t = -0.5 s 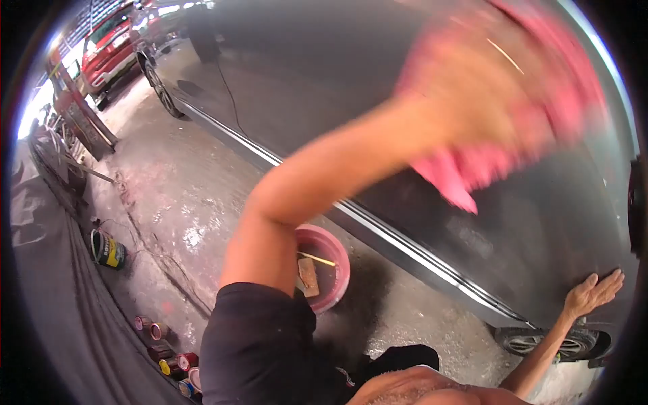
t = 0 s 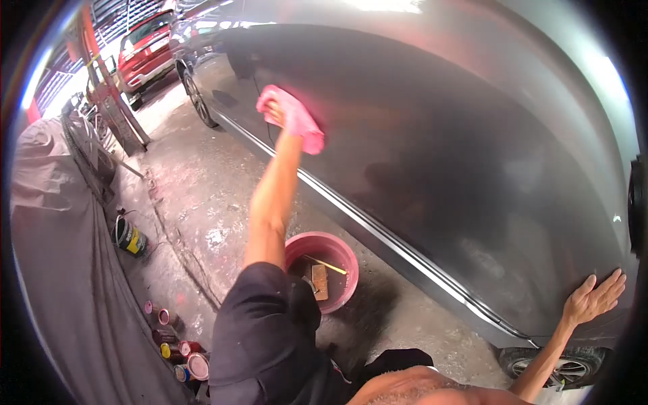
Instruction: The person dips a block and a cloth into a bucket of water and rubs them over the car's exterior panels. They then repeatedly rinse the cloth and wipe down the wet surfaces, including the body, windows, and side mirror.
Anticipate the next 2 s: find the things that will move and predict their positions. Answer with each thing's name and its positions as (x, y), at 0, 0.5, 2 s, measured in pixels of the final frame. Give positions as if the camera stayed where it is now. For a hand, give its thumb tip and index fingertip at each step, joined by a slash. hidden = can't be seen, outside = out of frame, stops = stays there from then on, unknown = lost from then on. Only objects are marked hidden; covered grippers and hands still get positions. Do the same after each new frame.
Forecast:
pink cloth: (292, 117) outside outside
left hand: (291, 86)/(273, 86) outside outside
right hand: (596, 274)/(619, 265) (599, 270)/(623, 262) outside

